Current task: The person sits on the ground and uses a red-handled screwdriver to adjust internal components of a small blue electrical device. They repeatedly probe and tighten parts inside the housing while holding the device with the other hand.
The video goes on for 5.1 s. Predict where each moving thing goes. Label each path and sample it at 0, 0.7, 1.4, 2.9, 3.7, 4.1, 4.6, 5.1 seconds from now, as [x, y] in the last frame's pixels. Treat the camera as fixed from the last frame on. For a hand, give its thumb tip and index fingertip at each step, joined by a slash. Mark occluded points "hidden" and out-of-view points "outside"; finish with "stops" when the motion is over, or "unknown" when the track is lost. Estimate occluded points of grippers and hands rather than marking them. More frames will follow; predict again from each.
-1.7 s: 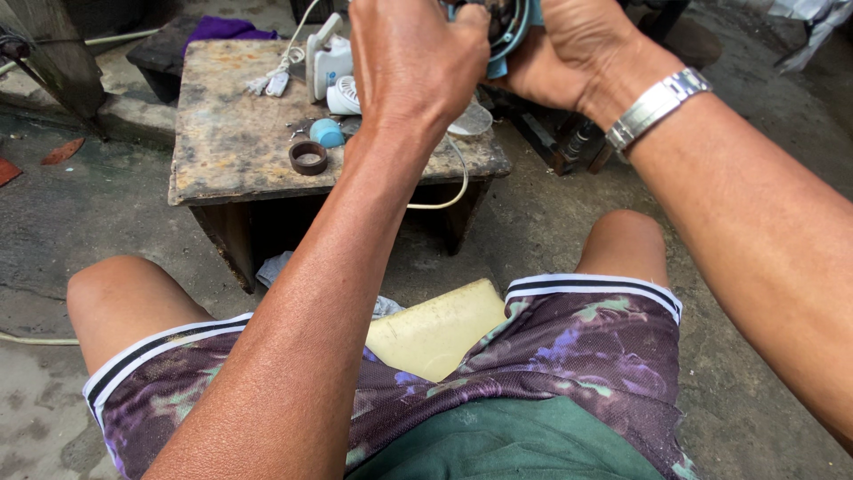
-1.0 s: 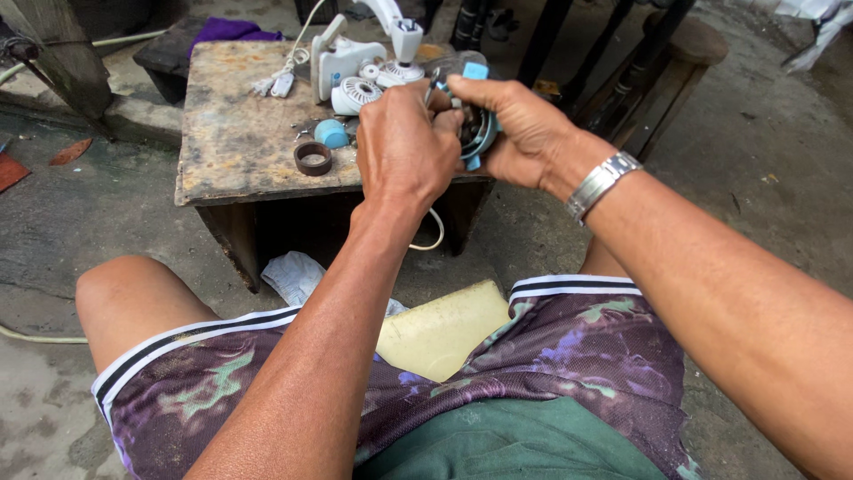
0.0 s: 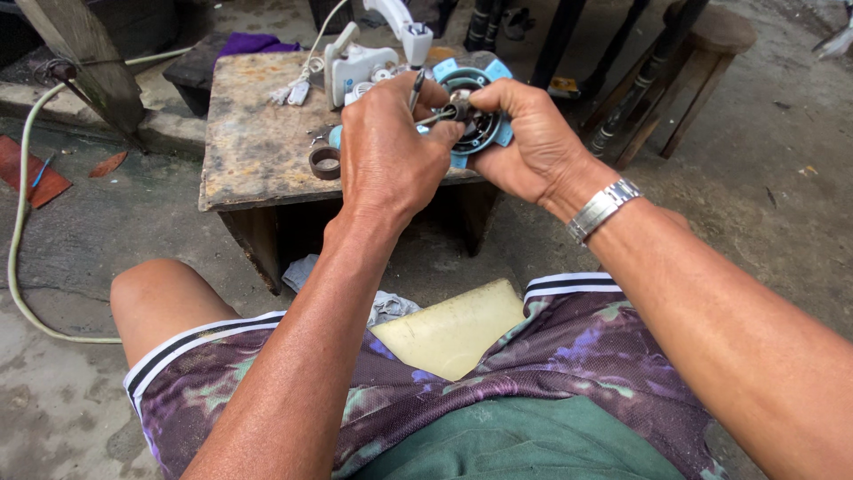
blue motor housing with white wire: [469, 112] [479, 92] [489, 91] [509, 57] [504, 66] [502, 67] [502, 64] [504, 60]
red-handled screwdriver: [416, 91] [381, 213] [343, 213] [287, 154] [310, 132] [320, 134] [315, 139] [311, 143]
left hand: [453, 128]/[438, 104] [439, 77]/[450, 74] [402, 119]/[391, 123] [473, 39]/[479, 23] [451, 74]/[460, 69] [459, 71]/[460, 54] [432, 48]/[449, 56] [442, 51]/[459, 49]
right hand: [474, 96]/[454, 85] [487, 90]/[453, 56] [492, 78]/[468, 69] [513, 48]/[487, 29] [496, 64]/[478, 37] [492, 66]/[474, 35] [495, 62]/[485, 43] [491, 62]/[472, 30]

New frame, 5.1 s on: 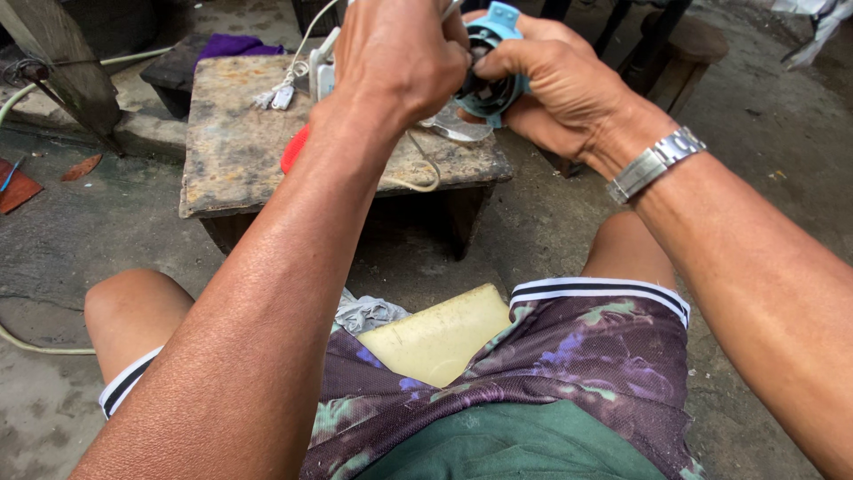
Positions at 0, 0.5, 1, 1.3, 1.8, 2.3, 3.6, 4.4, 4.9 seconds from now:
blue motor housing with white wire: [490, 67] [486, 62] [487, 48] [487, 49] [485, 53] [480, 48] [484, 36] [486, 44] [487, 47]
red-handled screwdriver: [295, 149] [387, 194] [382, 194] [379, 192] [382, 200] [377, 202] [381, 207] [372, 175] [367, 179]
left hand: [429, 57]/[446, 55] [439, 46]/[444, 51] [427, 40]/[445, 38] [435, 31]/[447, 30] [429, 41]/[433, 55] [405, 42]/[428, 48] [426, 71]/[448, 74] [452, 5]/[456, 2] [455, 23]/[465, 19]
right hand: [478, 70]/[458, 37] [474, 62]/[457, 29] [487, 57]/[466, 13] [483, 62]/[464, 9] [472, 80]/[453, 23] [474, 71]/[457, 8] [476, 28]/[463, 6] [493, 31]/[482, 12] [483, 40]/[461, 12]

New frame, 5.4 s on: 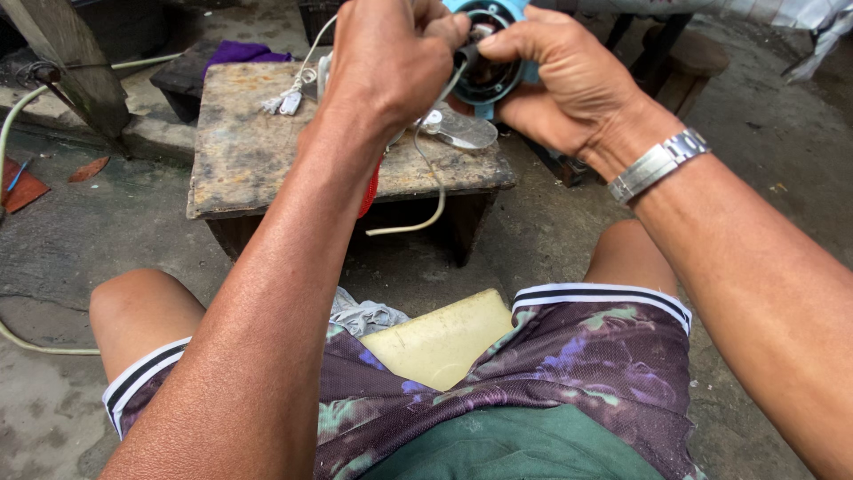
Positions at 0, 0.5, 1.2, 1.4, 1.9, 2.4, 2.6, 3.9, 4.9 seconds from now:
blue motor housing with white wire: [488, 53] [471, 96] [467, 97] [467, 99] [461, 100] [466, 100] [466, 100] [459, 124] [459, 110]
red-handled screwdriver: [369, 187] [382, 201] [371, 213] [371, 223] [370, 223] [416, 48] [405, 44] hidden [370, 224]
left hand: [450, 29]/[450, 53] [438, 88]/[432, 98] [440, 74]/[430, 110] [439, 91]/[433, 109] [429, 100]/[418, 103] [427, 87]/[442, 74] [425, 91]/[436, 89] [410, 114]/[427, 109] [407, 94]/[407, 100]
right hand: [484, 48]/[470, 21] [465, 97]/[444, 64] [463, 112]/[441, 81] [465, 109]/[441, 76] [466, 104]/[437, 60] [458, 115]/[435, 79] [458, 119]/[437, 70] [445, 133]/[425, 104] [463, 122]/[430, 84]

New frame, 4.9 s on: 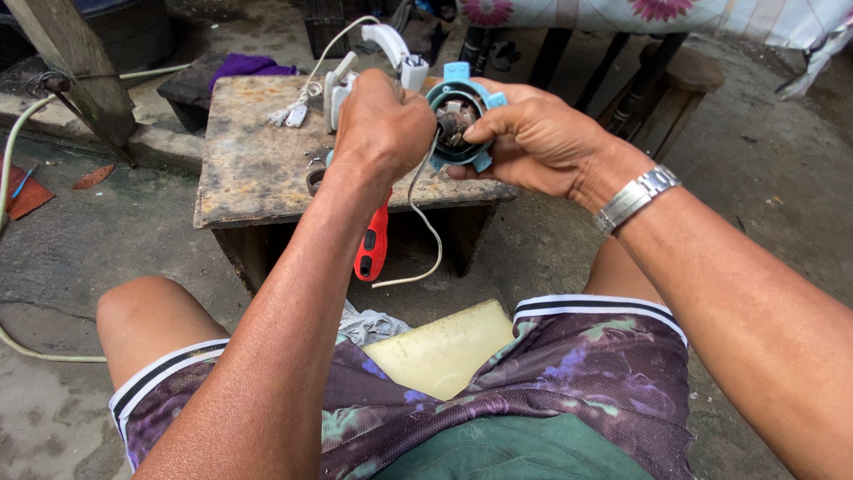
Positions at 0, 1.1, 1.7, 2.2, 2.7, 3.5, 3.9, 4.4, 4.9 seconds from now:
blue motor housing with white wire: [461, 120] [479, 111] [484, 126] [486, 120] [498, 103] [485, 120] [478, 116] [468, 146] [476, 161]
red-handled screwdriver: [373, 229] [378, 218] [432, 334] [419, 324] [384, 136] [416, 117] [422, 114] [413, 132] [404, 150]
left hand: [411, 104]/[410, 110] [365, 90]/[382, 97] [447, 235]/[446, 246] [438, 274]/[454, 289] [381, 161]/[389, 134] [387, 148]/[406, 117] [407, 148]/[400, 124] [405, 158]/[389, 137] [387, 161]/[417, 145]
right hand: [465, 132]/[433, 96] [495, 94]/[463, 94] [496, 121]/[475, 111] [491, 109]/[474, 105] [504, 104]/[499, 93] [488, 126]/[468, 114] [482, 125]/[478, 123] [473, 156]/[464, 141] [493, 164]/[463, 159]

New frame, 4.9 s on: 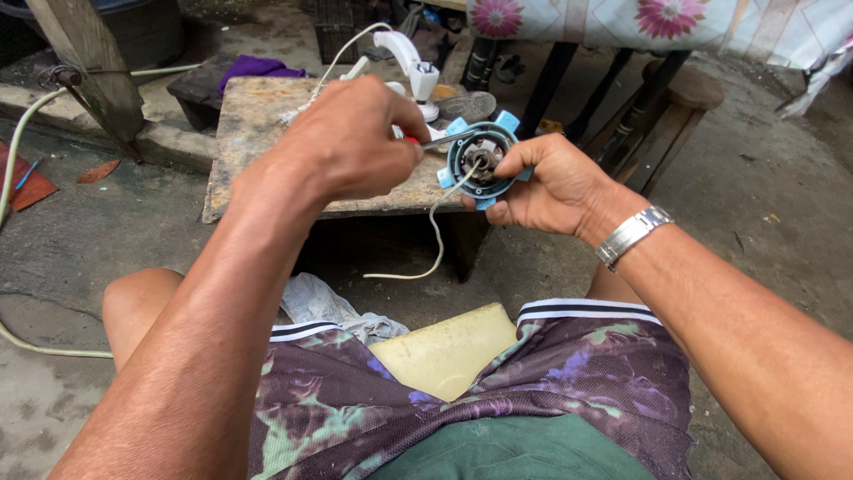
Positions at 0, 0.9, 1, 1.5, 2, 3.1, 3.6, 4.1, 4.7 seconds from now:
blue motor housing with white wire: [484, 160] [477, 156] [478, 161] [482, 153] [473, 163] [489, 147] [498, 131] [486, 154] [488, 153]
red-handled screwdriver: [416, 145] [425, 142] [415, 144] [417, 140] [442, 141] [396, 148] [368, 134] [431, 136] [419, 139]
left hand: [400, 156]/[429, 141] [383, 158]/[413, 142] [389, 158]/[419, 144] [383, 159]/[422, 137] [412, 159]/[421, 146] [388, 155]/[407, 143] [339, 155]/[358, 151] [407, 155]/[420, 140] [409, 160]/[416, 141]
right hand: [501, 163]/[471, 157] [489, 165]/[472, 159] [489, 168]/[471, 163] [484, 158]/[464, 155] [480, 176]/[452, 148] [495, 159]/[482, 145] [504, 144]/[492, 133] [478, 133]/[472, 149] [481, 131]/[477, 146]

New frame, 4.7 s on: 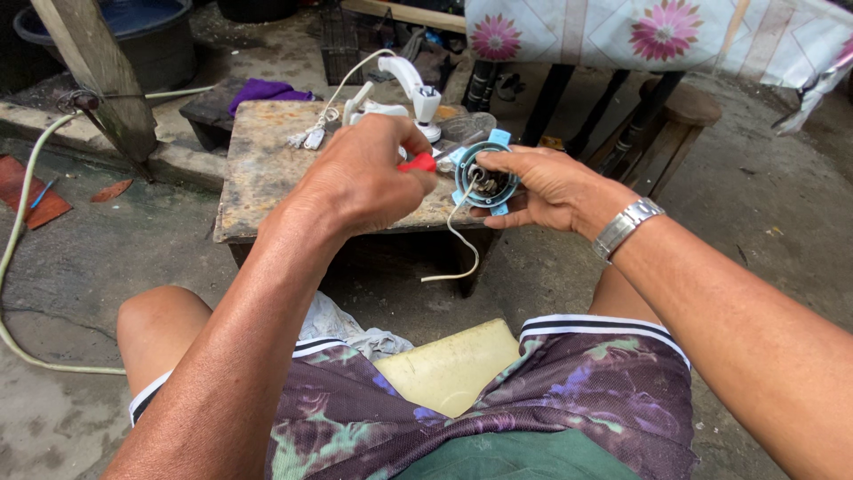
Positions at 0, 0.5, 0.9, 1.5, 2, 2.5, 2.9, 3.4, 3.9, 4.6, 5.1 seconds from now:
blue motor housing with white wire: [488, 173] [482, 167] [488, 159] [489, 157] [486, 156] [483, 154] [481, 152] [470, 163] [472, 163] [484, 168] [472, 162]
red-handled screwdriver: [421, 163] [412, 143] [398, 127] [410, 132] [413, 130] [417, 126] [421, 117] [406, 132] [395, 124] [414, 120] [412, 124]
left hand: [412, 183]/[419, 164] [387, 159]/[410, 129] [374, 147]/[398, 109] [387, 147]/[402, 125] [388, 146]/[398, 122] [388, 136]/[395, 123] [388, 127]/[391, 117] [373, 141]/[391, 127] [374, 134]/[384, 119] [382, 127]/[397, 116] [385, 132]/[389, 113]
right hand: [481, 153]/[477, 167] [477, 147]/[474, 162] [484, 137]/[478, 147] [486, 137]/[483, 145] [483, 136]/[486, 142] [478, 135]/[477, 137] [473, 134]/[477, 138] [463, 146]/[459, 148] [469, 146]/[464, 147] [476, 147]/[472, 151] [467, 140]/[461, 139]

